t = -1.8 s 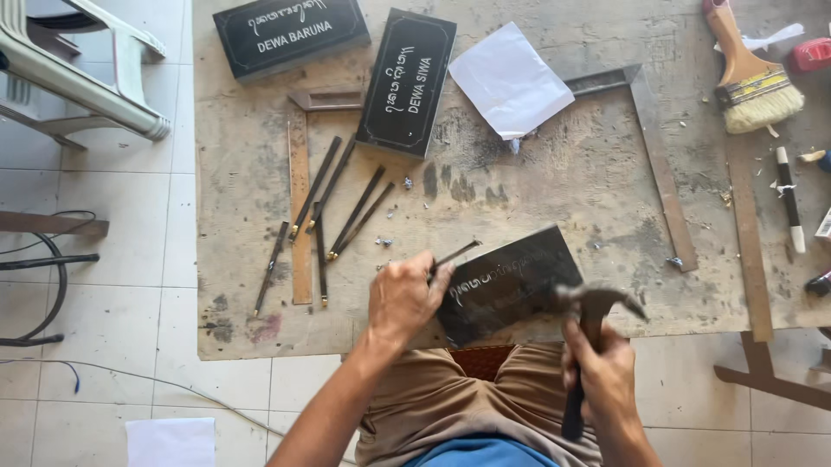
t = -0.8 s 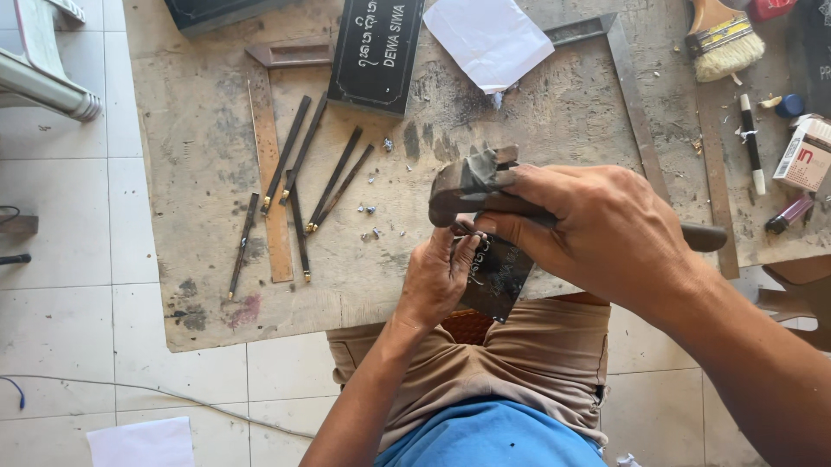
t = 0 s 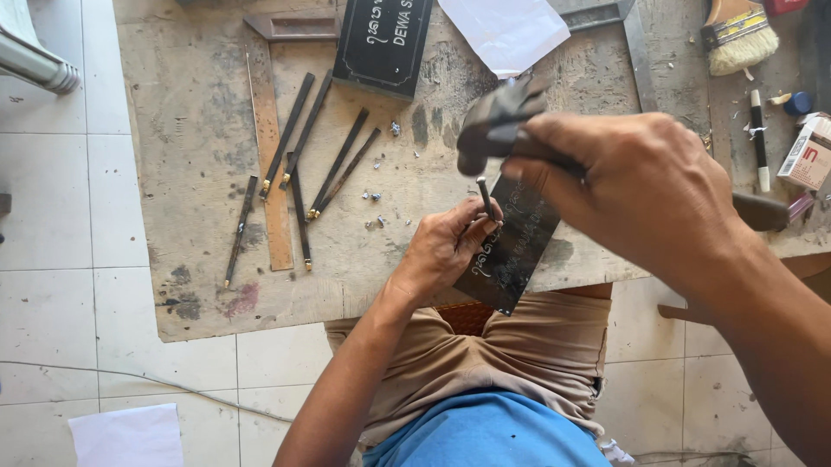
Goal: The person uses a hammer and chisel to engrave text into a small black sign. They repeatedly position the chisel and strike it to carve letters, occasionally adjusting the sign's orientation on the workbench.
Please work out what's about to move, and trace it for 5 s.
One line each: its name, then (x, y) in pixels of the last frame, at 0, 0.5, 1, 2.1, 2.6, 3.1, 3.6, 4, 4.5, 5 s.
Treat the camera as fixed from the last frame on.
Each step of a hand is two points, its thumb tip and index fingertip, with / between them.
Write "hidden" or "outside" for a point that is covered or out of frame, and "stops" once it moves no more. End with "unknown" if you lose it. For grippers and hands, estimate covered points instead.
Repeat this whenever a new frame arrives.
claw hammer: (584, 162) (606, 123) (632, 122) (677, 151) (671, 167) (655, 213) (654, 178) (668, 146) (694, 189) (694, 249)
thin metal chisel: (487, 201) (503, 193) (516, 188) (538, 194) (545, 197) (466, 155) (514, 183) (520, 189) (550, 202) (566, 224)
left hand: (494, 226)/(500, 214) (499, 222)/(506, 218) (505, 215)/(510, 215) (509, 217)/(519, 222) (505, 215)/(523, 222) (480, 187)/(484, 187) (518, 215)/(509, 188) (523, 221)/(508, 204) (520, 228)/(524, 212) (524, 228)/(532, 235)
right hand: (525, 165)/(522, 139) (557, 132)/(562, 103) (596, 145)/(599, 115) (635, 157)/(640, 130) (639, 164)/(642, 154) (622, 210)/(624, 200) (620, 193)/(614, 177) (630, 149)/(633, 134) (667, 183)/(665, 175) (670, 236)/(667, 234)

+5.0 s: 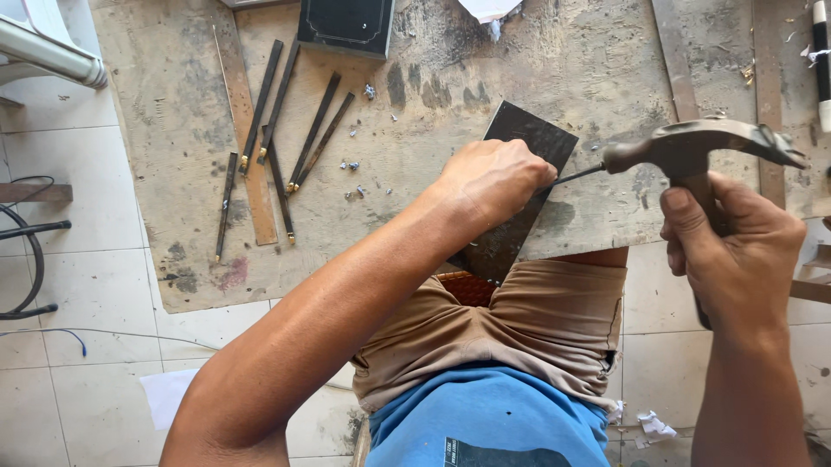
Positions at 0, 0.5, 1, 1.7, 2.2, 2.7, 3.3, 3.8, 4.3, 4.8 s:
claw hammer: (699, 201) (651, 238) (578, 214) (618, 208) (587, 196) (733, 237) (713, 252) (694, 233) (696, 198) (673, 141)
thin metal chisel: (558, 182) (502, 184) (448, 186) (399, 158) (437, 198) (551, 206) (531, 198) (526, 192) (525, 183) (520, 160)
left hand: (512, 188)/(521, 196) (457, 149)/(442, 138) (454, 200)/(442, 209) (416, 172)/(423, 173) (459, 201)/(450, 192) (598, 211)/(578, 228) (580, 201)/(558, 212) (569, 192)/(549, 203) (566, 174)/(548, 190) (540, 153)/(530, 168)
right hand: (669, 187)/(669, 185) (637, 221)/(629, 224) (559, 187)/(558, 206) (590, 189)/(592, 184) (563, 169)/(566, 164) (723, 216)/(722, 201) (710, 224)/(702, 224) (694, 209)/(683, 239) (684, 173)/(676, 175) (643, 144)/(646, 133)

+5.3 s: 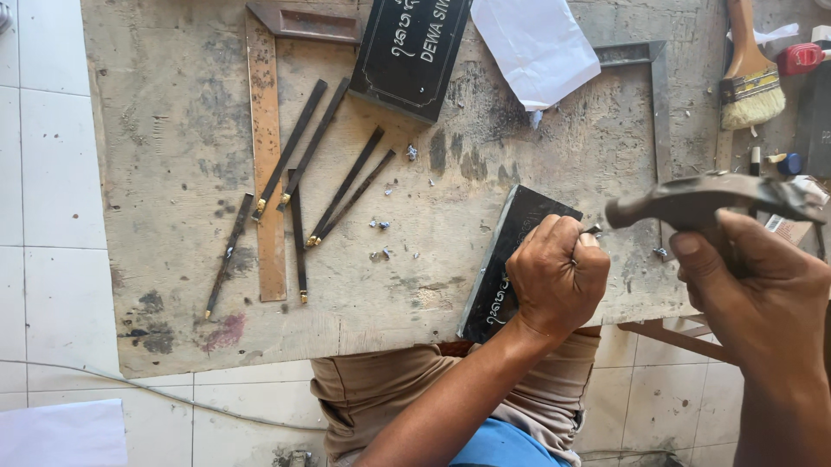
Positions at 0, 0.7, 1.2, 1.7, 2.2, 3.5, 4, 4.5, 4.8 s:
claw hammer: (714, 236) (678, 359) (678, 401) (671, 399) (682, 385) (716, 302) (708, 272) (704, 230) (693, 244)
thin metal chisel: (564, 249) (539, 230) (571, 301) (568, 310) (567, 302) (577, 266) (573, 251) (558, 235) (512, 241)
left hand: (579, 244)/(570, 259) (532, 262)/(535, 240) (538, 269)/(548, 283) (538, 282)/(550, 296) (537, 273)/(548, 287) (530, 261)/(551, 263) (526, 263)/(539, 256) (529, 270)/(528, 248) (512, 239)/(515, 237)
right hand: (678, 237)/(680, 214) (672, 336)/(659, 336) (669, 381)/(660, 402) (650, 381)/(642, 379) (673, 370)/(659, 369) (701, 288)/(700, 291) (677, 256)/(685, 253) (670, 211)/(677, 202) (675, 229)/(685, 232)

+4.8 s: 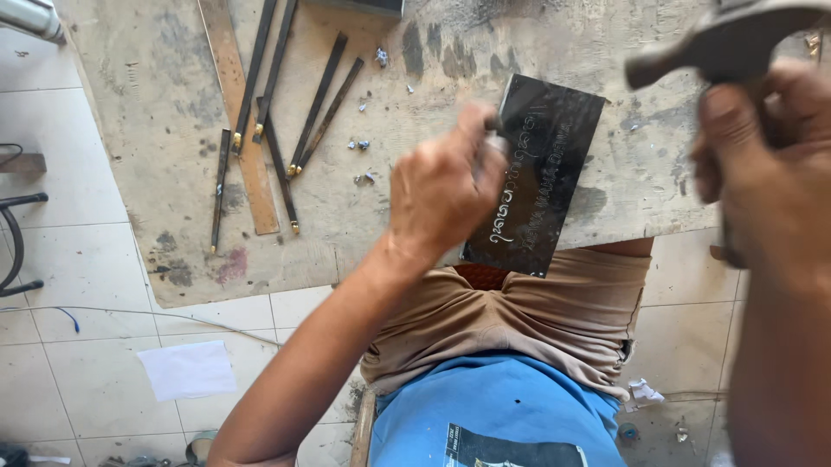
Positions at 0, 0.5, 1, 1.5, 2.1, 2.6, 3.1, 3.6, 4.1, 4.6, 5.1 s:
claw hammer: (740, 104) (678, 254) (766, 258) (754, 261) (751, 258) (772, 283) (741, 230) (635, 166) (660, 262) (668, 169) (631, 22)
thin metal chisel: (491, 140) (364, 76) (592, 212) (576, 200) (574, 190) (572, 201) (604, 280) (409, 266) (348, 142) (456, 116) (461, 114)
small black partly engraved sign: (534, 176) (534, 176) (534, 176) (534, 176) (534, 176) (534, 176) (534, 176) (526, 182) (507, 187) stops
left hand: (489, 137)/(496, 135) (376, 98)/(394, 83) (655, 230)/(629, 236) (633, 213)/(612, 222) (631, 196)/(601, 207) (617, 213)/(595, 225) (677, 307)/(664, 290) (454, 240)/(476, 227) (370, 148)/(358, 114) (495, 138)/(475, 120) (498, 123)/(472, 109)
right hand: (713, 88)/(728, 90) (668, 223)/(656, 227) (767, 235)/(756, 233) (757, 240)/(745, 235) (739, 241)/(727, 257) (747, 263)/(739, 258) (716, 211)/(717, 201) (607, 133)/(621, 156) (635, 226)/(644, 244) (631, 194)/(626, 150) (536, 11)/outside

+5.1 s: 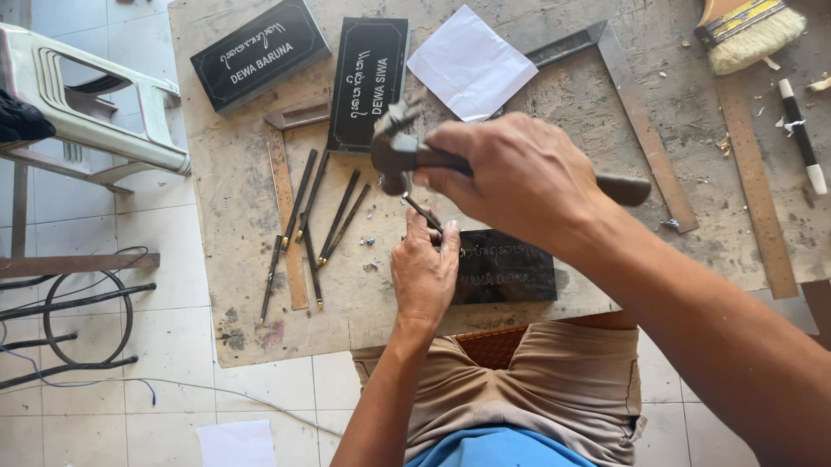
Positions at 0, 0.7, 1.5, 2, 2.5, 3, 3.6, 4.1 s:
claw hammer: (487, 169) (519, 141) (544, 133) (545, 147) (509, 182) (447, 170) (456, 135) (483, 127)
thin metal chisel: (426, 218) (449, 203) (472, 201) (475, 205) (424, 219) (426, 222) (442, 212) (463, 208)
left hand: (452, 223)/(435, 214) (466, 223)/(457, 216) (480, 234)/(461, 219) (480, 239)/(461, 219) (452, 238)/(438, 229) (451, 241)/(437, 235) (459, 242)/(446, 235) (473, 241)/(461, 228)
right hand: (425, 170)/(441, 159) (448, 150)/(465, 132) (503, 140)/(516, 136) (508, 159)/(525, 149) (464, 197)/(472, 161) (399, 190)/(418, 171) (425, 149)/(433, 134) (454, 134)/(447, 120)

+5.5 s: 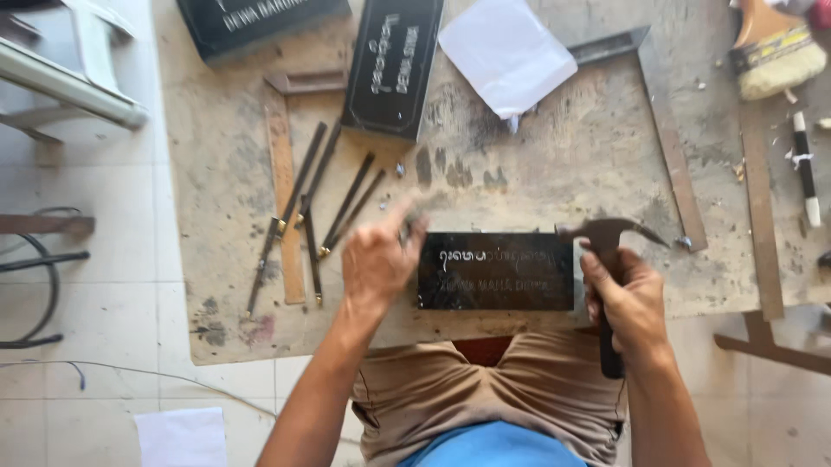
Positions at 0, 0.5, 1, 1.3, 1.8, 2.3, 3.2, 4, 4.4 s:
claw hammer: (608, 283) (615, 286) (614, 287) (616, 285) (671, 288) (669, 263) (620, 172) (549, 164) (528, 170)
thin metal chisel: (408, 231) (460, 258) (402, 227) (430, 236) (524, 238) (538, 234) (518, 223) (479, 223) (469, 227)
small black partly engraved sign: (496, 271) (512, 281) (498, 277) stops
left hand: (432, 218)/(421, 203) (504, 278)/(457, 228) (422, 212)/(414, 207) (463, 248)/(450, 244) (508, 260)/(493, 256) (494, 244)/(510, 248) (503, 256)/(500, 235) (485, 257)/(471, 244) (480, 258)/(465, 248)
right hand: (585, 254)/(584, 258) (587, 252)/(588, 266) (586, 255)/(584, 261) (592, 248)/(593, 276) (642, 276)/(644, 261) (643, 244)/(648, 262) (585, 172)/(590, 153) (509, 181)/(524, 155) (491, 185)/(493, 157)

